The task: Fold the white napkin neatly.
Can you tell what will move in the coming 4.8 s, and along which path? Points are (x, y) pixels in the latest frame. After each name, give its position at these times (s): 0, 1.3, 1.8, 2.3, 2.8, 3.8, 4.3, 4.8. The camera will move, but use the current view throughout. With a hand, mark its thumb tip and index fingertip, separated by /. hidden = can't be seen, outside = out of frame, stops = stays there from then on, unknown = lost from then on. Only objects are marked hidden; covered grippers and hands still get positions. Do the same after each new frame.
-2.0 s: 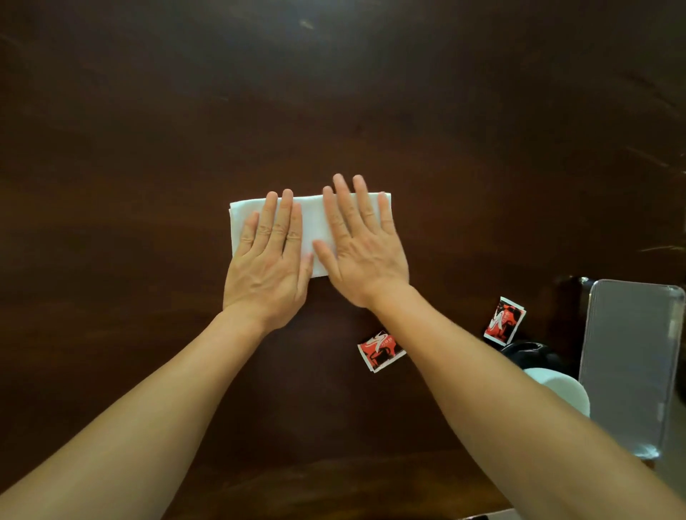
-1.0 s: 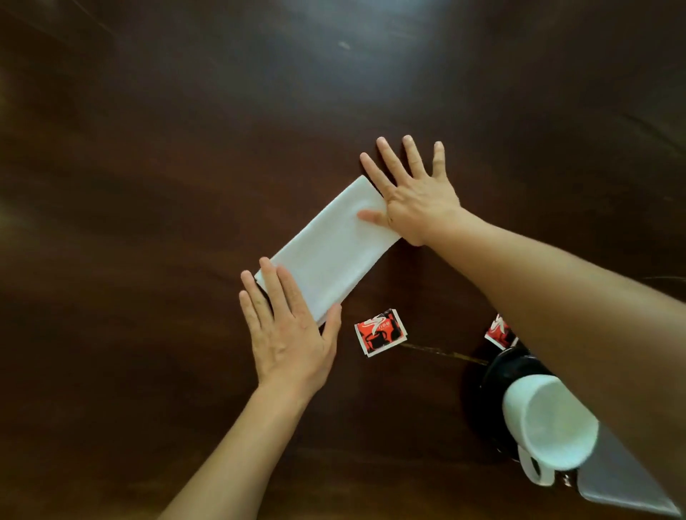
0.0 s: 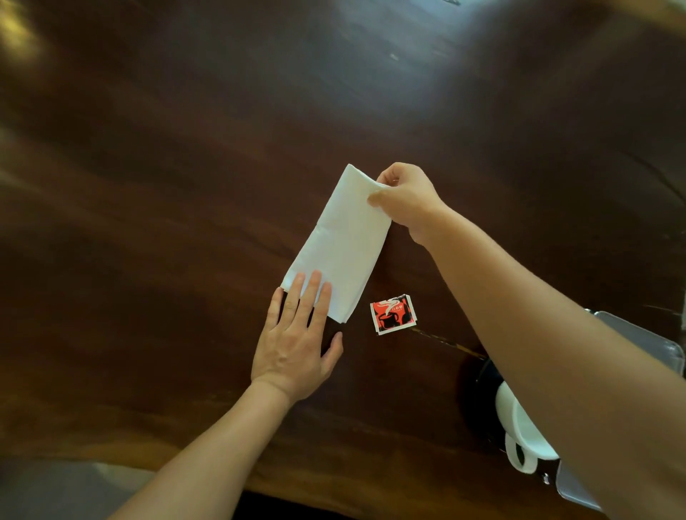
white napkin: (339, 244) (331, 271) (334, 282) (329, 287) (320, 295) (317, 297) (290, 336) (401, 396)
left hand: (337, 332)/(323, 282) (314, 246)/(319, 232) (331, 276)/(313, 230) (324, 308)/(316, 250) (330, 327)/(310, 253) (289, 314)/(258, 277) (283, 309)/(281, 324) (370, 327)/(366, 358)
right hand: (376, 201)/(376, 193) (297, 343)/(312, 287) (345, 274)/(365, 237) (293, 284)/(333, 244) (289, 296)/(324, 247) (330, 288)/(335, 253) (290, 332)/(300, 312) (488, 361)/(441, 370)

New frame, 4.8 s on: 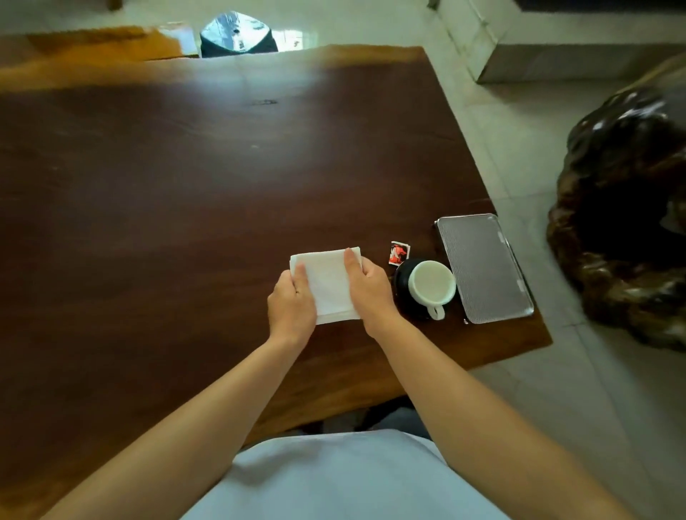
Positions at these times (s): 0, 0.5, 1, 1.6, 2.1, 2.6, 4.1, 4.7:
white napkin: (328, 285) (453, 302) (521, 295) (496, 282) (480, 258) (527, 220) (476, 233) (477, 232)
left hand: (297, 262)/(307, 281) (427, 264)/(424, 293) (491, 257)/(486, 286) (471, 235)/(468, 262) (452, 221)/(452, 246) (493, 181)/(504, 209) (460, 229)/(446, 224) (463, 235)/(453, 219)
right hand: (348, 247)/(338, 266) (469, 262)/(454, 285) (551, 255)/(524, 279) (489, 271)/(469, 261) (477, 249)/(469, 243) (531, 186)/(533, 218) (487, 231)/(486, 222) (485, 239)/(488, 217)

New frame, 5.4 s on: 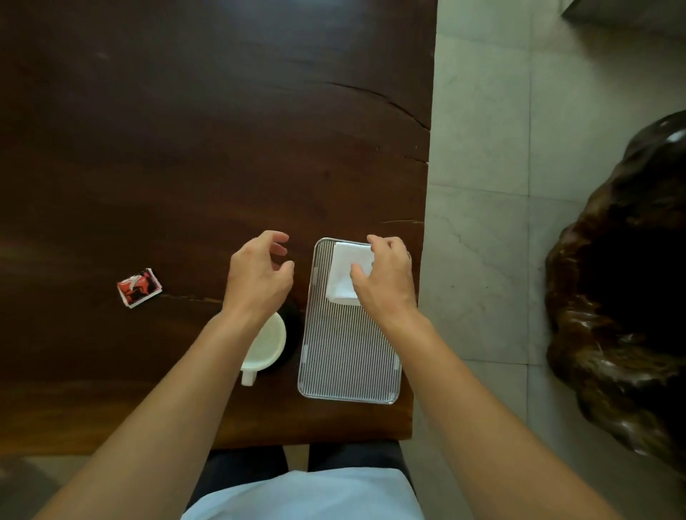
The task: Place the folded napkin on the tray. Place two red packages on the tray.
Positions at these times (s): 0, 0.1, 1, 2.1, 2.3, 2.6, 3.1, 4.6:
red packet: (138, 287) (138, 287) (141, 283) (189, 291) (233, 322) (291, 370) (310, 364) (338, 334)
red packet: (249, 267) (249, 267) (236, 269) (212, 316) (242, 362) (316, 401) (374, 385) (374, 346)
left hand: (291, 258)/(285, 232) (268, 257)/(263, 233) (126, 280)/(127, 260) (164, 299)/(183, 292) (223, 332)/(249, 338) (305, 413)/(313, 389) (317, 387)/(327, 384) (336, 354)/(341, 326)
right hand: (357, 261)/(371, 234) (338, 263)/(351, 237) (238, 272)/(245, 248) (216, 305)/(211, 301) (244, 347)/(246, 337) (306, 380)/(303, 374) (381, 380)/(376, 375) (377, 359)/(374, 330)

